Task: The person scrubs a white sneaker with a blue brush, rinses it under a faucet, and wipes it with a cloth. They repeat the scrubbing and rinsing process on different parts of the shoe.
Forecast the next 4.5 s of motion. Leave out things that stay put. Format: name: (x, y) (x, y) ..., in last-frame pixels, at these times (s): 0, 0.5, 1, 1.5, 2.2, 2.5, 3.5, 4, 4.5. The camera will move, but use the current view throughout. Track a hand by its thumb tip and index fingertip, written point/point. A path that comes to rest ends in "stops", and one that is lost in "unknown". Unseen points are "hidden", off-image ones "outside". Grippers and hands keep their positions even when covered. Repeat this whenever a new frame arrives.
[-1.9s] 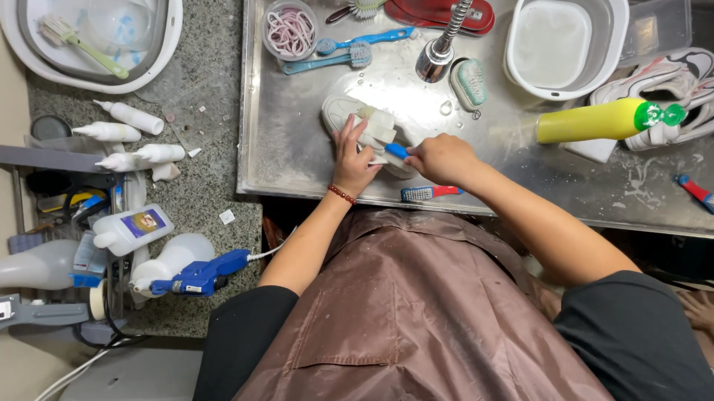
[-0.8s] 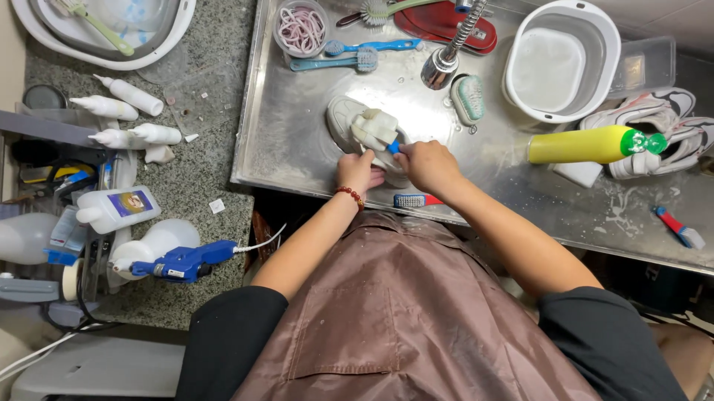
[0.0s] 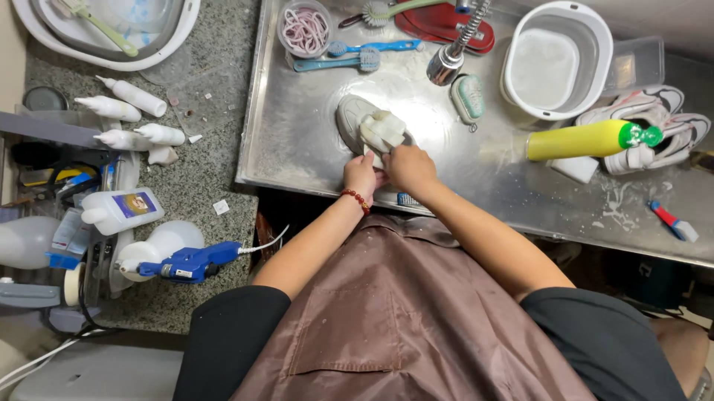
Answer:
white sneaker with blue logo: (368, 128) (374, 130) (373, 132) (378, 131) (394, 120) (400, 125) (401, 132) (408, 146) (386, 139)
wide blue brush with red grip: (396, 152) (392, 158) (400, 159) (408, 159) (389, 160) (395, 156) (393, 162) (391, 174) (422, 151)
left hand: (369, 148)/(381, 154) (369, 146)/(384, 154) (373, 151)/(385, 163) (401, 155)/(372, 159) (384, 164)/(357, 119) (390, 176)/(374, 132) (367, 174)/(387, 129) (377, 185)/(374, 130) (358, 166)/(360, 129)
right hand: (385, 156)/(397, 163) (391, 166)/(396, 169) (388, 148)/(392, 155) (411, 166)/(415, 166) (396, 150)/(390, 166) (399, 143)/(392, 160) (396, 162)/(396, 182) (394, 187)/(387, 174) (421, 163)/(422, 156)

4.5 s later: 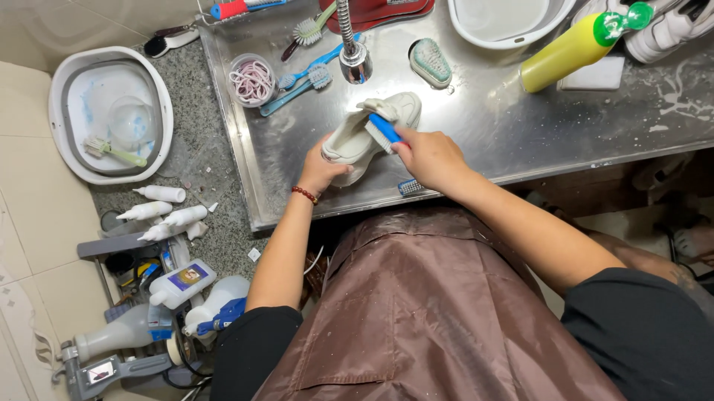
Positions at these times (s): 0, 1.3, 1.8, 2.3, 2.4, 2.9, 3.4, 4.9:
white sneaker with blue logo: (368, 134) (402, 182) (404, 176) (399, 174) (405, 182) (402, 174) (400, 171) (400, 179)
wide blue brush with red grip: (392, 135) (366, 169) (381, 155) (383, 145) (369, 168) (385, 148) (414, 141) (360, 155)
left hand: (351, 169)/(341, 134) (369, 174)/(364, 156) (368, 178)/(362, 159) (366, 181)/(362, 160) (370, 179)/(364, 159) (368, 181)/(363, 159) (361, 178)/(359, 147) (341, 147)/(349, 151)
right hand: (393, 147)/(396, 139) (374, 164)/(371, 159) (395, 149)/(396, 138) (394, 140)/(404, 128) (380, 167)/(384, 153) (397, 144)/(402, 131) (425, 139)/(432, 126) (373, 151)/(381, 145)

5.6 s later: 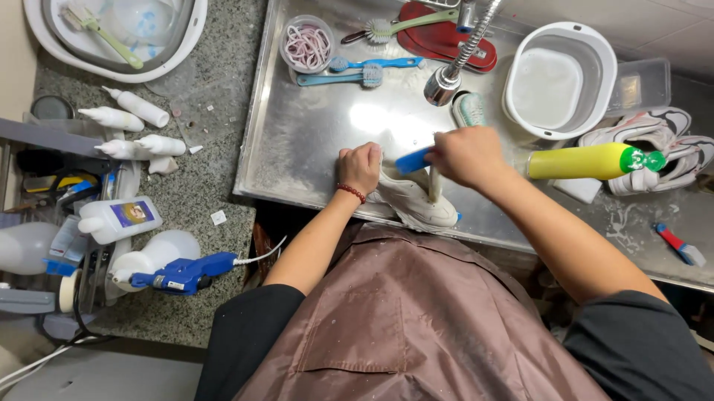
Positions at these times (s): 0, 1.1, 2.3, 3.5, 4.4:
white sneaker with blue logo: (415, 197) (415, 196) (416, 185) (415, 189) (411, 173)
wide blue brush with red grip: (418, 159) (402, 164) (431, 174) (400, 173) (391, 162)
left hand: (378, 145)/(379, 156) (375, 152)/(379, 153) (401, 170)/(391, 161) (391, 169)/(382, 166) (378, 156)/(371, 159)
right hand: (429, 159)/(444, 154) (411, 164)/(427, 158) (433, 178)/(451, 183) (415, 174)/(421, 174) (401, 168)/(413, 167)

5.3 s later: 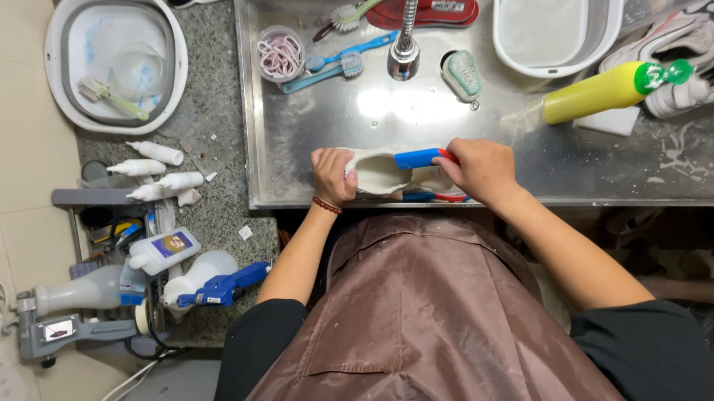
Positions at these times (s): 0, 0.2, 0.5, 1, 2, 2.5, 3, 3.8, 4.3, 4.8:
white sneaker with blue logo: (390, 174) (382, 170) (375, 168) (373, 156) (374, 125) (372, 118) (372, 122) (370, 126) (358, 112) (340, 104)
wide blue brush with red grip: (430, 157) (432, 170) (451, 149) (440, 167) (355, 158) (367, 155) (391, 152) (376, 162) (370, 158) (447, 143)
left hand: (355, 172)/(351, 161) (338, 167)/(338, 159) (309, 147)/(311, 161) (328, 161)/(318, 144) (342, 129)/(313, 134) (343, 127)/(316, 133) (342, 131)/(318, 143) (338, 135)/(318, 141) (329, 121)/(306, 130) (315, 118)/(293, 133)
right hand: (433, 166)/(450, 164) (433, 182)/(447, 176) (453, 173)/(453, 177) (442, 192)/(440, 192) (358, 160)/(358, 161) (370, 167)/(370, 152) (391, 158)/(390, 143) (377, 171)/(380, 165) (374, 174)/(370, 157) (446, 160)/(450, 141)

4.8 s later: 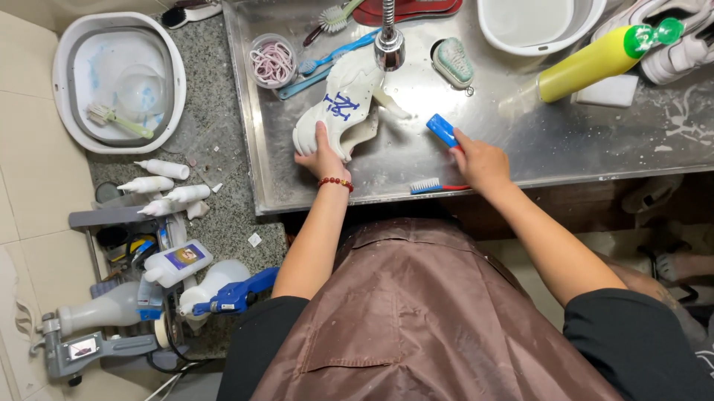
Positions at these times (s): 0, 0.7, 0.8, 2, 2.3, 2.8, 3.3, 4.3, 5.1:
white sneaker with blue logo: (341, 107) (366, 125) (365, 123) (357, 119) (362, 138) (380, 128) (422, 104) (362, 96) (346, 132)
wide blue brush with red grip: (448, 136) (479, 128) stops
slim blue brush with red handle: (438, 186) (438, 186) (438, 186) (438, 186) (438, 186) (438, 186) (438, 186) (438, 186) (460, 146)
left hand: (318, 123)/(298, 140) (332, 145)/(323, 156) (333, 142)/(325, 151) (318, 132)/(330, 130) (322, 156)/(340, 158) (335, 150)/(351, 180) (404, 112)/(395, 113) (366, 114)/(369, 103) (346, 152)/(342, 134)
right hand: (451, 152)/(453, 133) outside outside (404, 98)/(403, 96) (382, 106)/(381, 92) (428, 61)/(406, 60) (480, 63)/(486, 42) (408, 107)/(408, 107) (436, 115)/(432, 121)

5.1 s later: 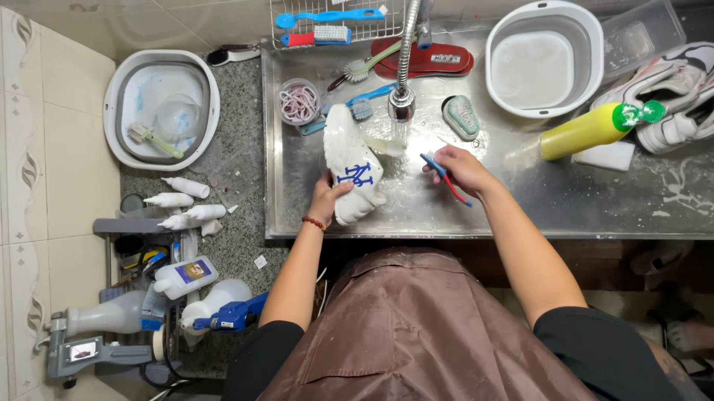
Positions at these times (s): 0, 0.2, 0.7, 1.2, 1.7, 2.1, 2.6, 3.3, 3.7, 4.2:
white sneaker with blue logo: (353, 165) (343, 176) (337, 188) (342, 182) (346, 154) (344, 162) (358, 175) (367, 179) (366, 172) (360, 168)
slim blue brush with red handle: (446, 179) (421, 157) (395, 150) (404, 159) (474, 93) (532, 66) (515, 60) (528, 64) (538, 66) (523, 57)
left hand: (351, 182)/(349, 166) (340, 194)/(337, 177) (323, 207)/(336, 188) (329, 200)/(341, 185) (355, 185)/(329, 165) (346, 190)/(316, 168) (343, 178)/(348, 177) (345, 188)/(348, 167) (376, 164)/(368, 168) (359, 171)/(365, 152)
right hand: (436, 156)/(433, 161) (412, 127)/(409, 129) (398, 131)/(393, 128) (396, 132)/(391, 130) (433, 66)/(439, 27) (519, 59)/(546, 33) (519, 75)/(521, 59) (532, 79)/(539, 64) (535, 87)/(543, 69) (527, 74)/(532, 54)

